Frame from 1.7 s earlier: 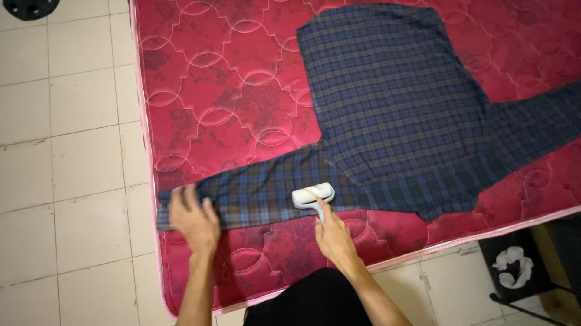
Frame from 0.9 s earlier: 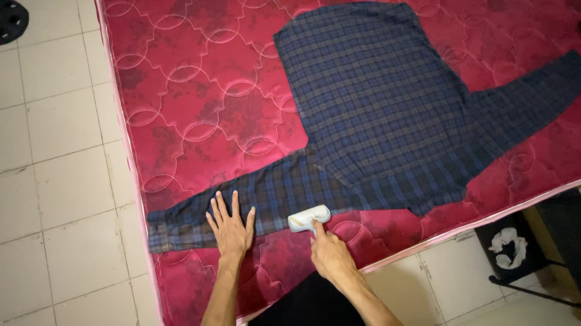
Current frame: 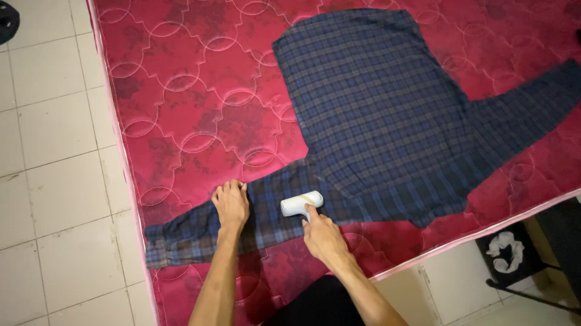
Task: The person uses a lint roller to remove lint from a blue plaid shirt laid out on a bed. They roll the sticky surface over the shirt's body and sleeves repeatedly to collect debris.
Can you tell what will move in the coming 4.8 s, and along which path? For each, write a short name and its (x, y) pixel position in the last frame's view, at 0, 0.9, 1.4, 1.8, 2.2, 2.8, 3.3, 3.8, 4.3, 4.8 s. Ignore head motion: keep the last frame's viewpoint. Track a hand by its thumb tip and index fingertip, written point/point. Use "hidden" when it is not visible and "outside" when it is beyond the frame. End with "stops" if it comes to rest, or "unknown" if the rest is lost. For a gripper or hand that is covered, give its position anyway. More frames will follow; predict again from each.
white lint roller: (302, 205) (291, 178) (294, 188) (298, 197) (299, 209) (304, 229) (295, 237) (290, 233) (272, 215) (267, 188)
left hand: (244, 186)/(241, 186) (242, 189)/(240, 189) (255, 210)/(248, 197) (262, 232)/(251, 212) (261, 233)/(250, 212) (259, 233)/(248, 212) (250, 236)/(237, 216) (234, 240)/(215, 221) (231, 240)/(212, 221) (240, 215)/(224, 195)
right hand: (305, 220)/(308, 205) (293, 190)/(297, 175) (297, 203)/(301, 188) (301, 216)/(305, 199) (301, 233)/(307, 214) (308, 251)/(312, 232) (304, 258)/(304, 236) (306, 252)/(298, 233) (284, 233)/(279, 215) (276, 203)/(273, 186)

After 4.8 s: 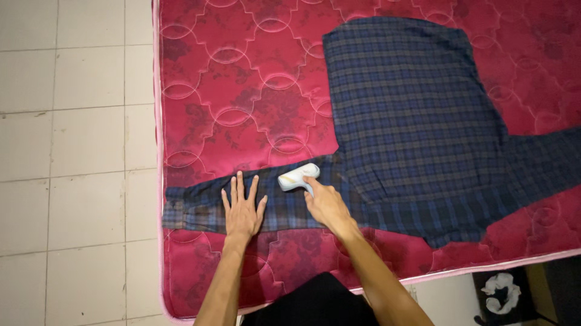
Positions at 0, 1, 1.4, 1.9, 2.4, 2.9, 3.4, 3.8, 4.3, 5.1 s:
white lint roller: (299, 177) (295, 178) (301, 195) (307, 216) (306, 226) (290, 220) (281, 201) (272, 182) (264, 171) (274, 208)
left hand: (266, 198)/(255, 176) (259, 213)/(246, 192) (254, 215)/(239, 194) (257, 216)/(236, 193) (256, 216)/(235, 194) (256, 216)/(235, 193) (255, 216)/(235, 193) (254, 215)/(234, 194) (249, 204)/(236, 183) (221, 206)/(199, 189)
right hand: (306, 194)/(305, 177) (300, 198)/(301, 180) (307, 217)/(307, 198) (316, 238)/(315, 218) (319, 246)/(315, 226) (297, 238)/(295, 219) (285, 217)/(286, 198) (276, 198)/(278, 180) (271, 191)/(270, 171) (288, 223)/(280, 206)

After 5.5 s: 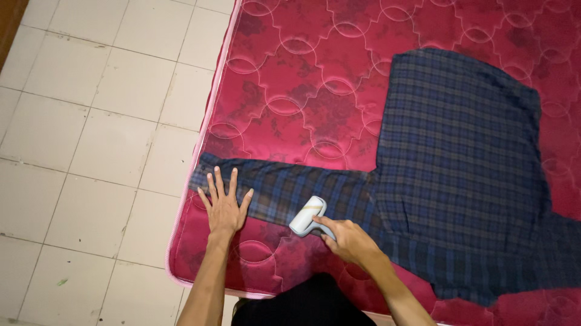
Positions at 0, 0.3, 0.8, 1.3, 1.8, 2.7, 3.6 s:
white lint roller: (309, 216) (283, 200) (276, 205) (305, 219) (289, 187) (284, 166) (278, 203)
right hand: (323, 236)/(313, 215) (301, 220)/(289, 199) (294, 223)/(281, 204) (319, 241)/(312, 219) (295, 207)/(296, 186) (290, 187)/(289, 167) (294, 224)/(285, 204)

